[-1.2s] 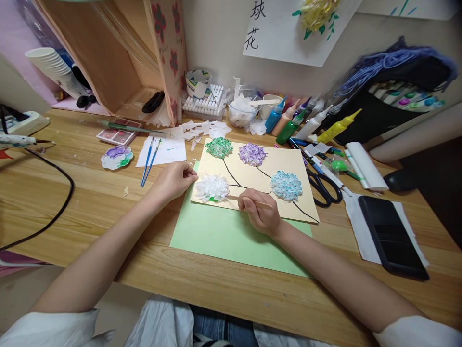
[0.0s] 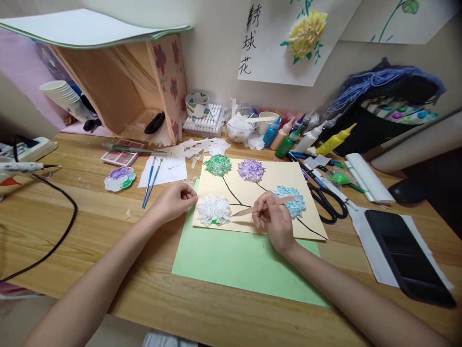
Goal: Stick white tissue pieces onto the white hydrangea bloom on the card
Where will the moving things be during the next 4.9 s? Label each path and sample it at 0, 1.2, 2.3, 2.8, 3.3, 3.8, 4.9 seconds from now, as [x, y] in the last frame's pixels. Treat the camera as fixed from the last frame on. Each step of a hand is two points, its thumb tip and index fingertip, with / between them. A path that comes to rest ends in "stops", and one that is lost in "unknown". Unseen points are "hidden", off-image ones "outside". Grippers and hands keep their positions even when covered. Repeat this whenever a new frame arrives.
flat wooden craft stick: [263, 207] [261, 203] [251, 200] [253, 196] [260, 230] [250, 225] [254, 225]
small white tissue piece: hidden hidden [192, 155] [217, 233] [222, 223] hidden hidden
left hand: [198, 198]/[196, 200] [191, 192]/[194, 196] [194, 154]/[192, 159] [218, 232]/[215, 229] [224, 218]/[222, 218] [195, 187]/[192, 198] [200, 198]/[193, 195]
right hand: [268, 196]/[259, 211] [263, 200]/[256, 205] [256, 192]/[251, 201] [256, 192]/[252, 198] [255, 228]/[248, 237] [246, 223]/[240, 232] [252, 220]/[246, 234]

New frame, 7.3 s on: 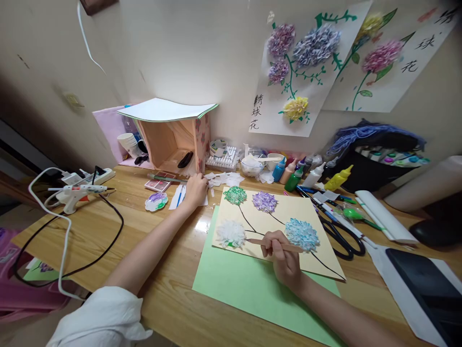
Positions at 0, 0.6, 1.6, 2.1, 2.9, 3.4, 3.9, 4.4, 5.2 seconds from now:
flat wooden craft stick: [274, 245] [279, 245] [270, 266] [262, 261] [262, 254] [263, 242] [263, 245] [269, 252] [264, 247]
left hand: [209, 185]/[209, 185] [233, 243]/[231, 245] [236, 247]/[237, 251] [237, 241]/[235, 247] [230, 227]/[232, 227] [218, 222]/[216, 219] [221, 221]/[217, 218] stops
right hand: [273, 241]/[265, 254] [277, 240]/[269, 248] [268, 267]/[261, 274] [258, 260]/[252, 268] [258, 253]/[251, 259] [261, 239]/[259, 256] [260, 241]/[257, 257] [265, 248]/[260, 258] [263, 244]/[258, 255]

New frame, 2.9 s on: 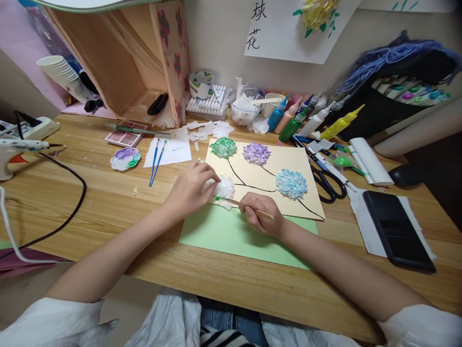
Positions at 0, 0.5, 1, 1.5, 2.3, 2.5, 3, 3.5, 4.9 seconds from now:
flat wooden craft stick: [250, 207] [252, 195] [251, 198] [257, 204] [252, 200] [254, 203] [252, 199] [259, 200] [253, 197]
left hand: [215, 182]/[217, 183] [202, 179]/[199, 175] [204, 178]/[201, 175] stops
right hand: [245, 207]/[238, 213] [250, 193]/[246, 209] [249, 194]/[244, 210] [254, 201]/[247, 211] [251, 197]/[245, 208] [251, 199]/[245, 211] [249, 194]/[244, 208] [255, 195]/[248, 206] [251, 193]/[246, 207]

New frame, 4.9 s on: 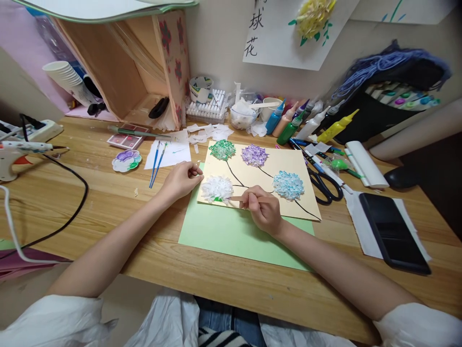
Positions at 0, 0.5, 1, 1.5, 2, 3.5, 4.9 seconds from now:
flat wooden craft stick: [250, 199] [248, 194] [262, 202] [260, 202] [262, 202] [268, 204] [247, 204]
left hand: [202, 177]/[201, 175] [201, 176]/[200, 176] [195, 162]/[194, 163] [200, 139]/[203, 144] [204, 141]/[204, 145] [222, 197]/[223, 200] [206, 175]/[205, 176]
right hand: [249, 195]/[244, 208] [242, 190]/[237, 202] [261, 196]/[251, 207] [259, 196]/[251, 208] [261, 197]/[253, 209] [265, 199]/[257, 207] [243, 202]/[237, 211]

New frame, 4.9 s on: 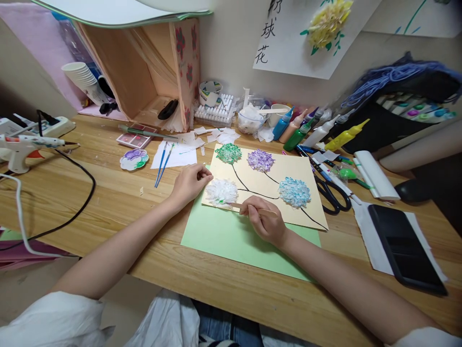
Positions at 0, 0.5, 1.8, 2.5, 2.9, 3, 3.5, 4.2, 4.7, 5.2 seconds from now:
flat wooden craft stick: [253, 209] [259, 207] [250, 206] [265, 209] [263, 208] [263, 208] [264, 207] [270, 216] [253, 213] [252, 203]
small white tissue piece: hidden hidden hidden hidden hidden hidden [208, 127] [229, 208] [227, 206] [227, 204]
left hand: [211, 177]/[210, 178] [211, 177]/[211, 178] [211, 177]/[211, 179] [200, 149]/[200, 149] [211, 140]/[209, 141] [212, 139]/[211, 142] [204, 124]/[205, 128] [228, 207]/[231, 204] [220, 185]/[220, 185] [209, 177]/[208, 178]
right hand: [249, 207]/[242, 215] [255, 203]/[247, 213] [246, 203]/[240, 212] [263, 204]/[254, 214] [261, 204]/[252, 215] [261, 204]/[252, 215] [263, 203]/[252, 214] [270, 214]/[259, 220] [249, 214]/[240, 219] [248, 199]/[243, 214]

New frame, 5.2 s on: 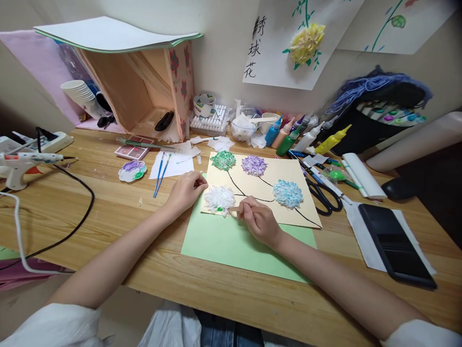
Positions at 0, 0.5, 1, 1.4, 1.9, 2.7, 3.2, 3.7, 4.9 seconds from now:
flat wooden craft stick: [248, 209] [253, 212] [249, 210] [259, 210] [260, 208] [257, 210] [260, 210] [252, 218] [247, 221]
small white tissue piece: hidden hidden hidden hidden hidden hidden [209, 169] [214, 232] [219, 211]
left hand: [206, 185]/[206, 186] [206, 185]/[206, 186] [207, 185]/[206, 186] [206, 185]/[206, 186] [195, 165]/[195, 166] [210, 143]/[207, 145] [208, 164]/[202, 167] [214, 231]/[211, 233] [213, 207]/[213, 207]
right hand: [244, 206]/[240, 220] [251, 209]/[244, 220] [246, 205]/[241, 220] [255, 203]/[247, 214] [259, 204]/[249, 214] [257, 205]/[249, 220] [260, 205]/[249, 216] [249, 216]/[240, 223] [244, 221]/[235, 224]

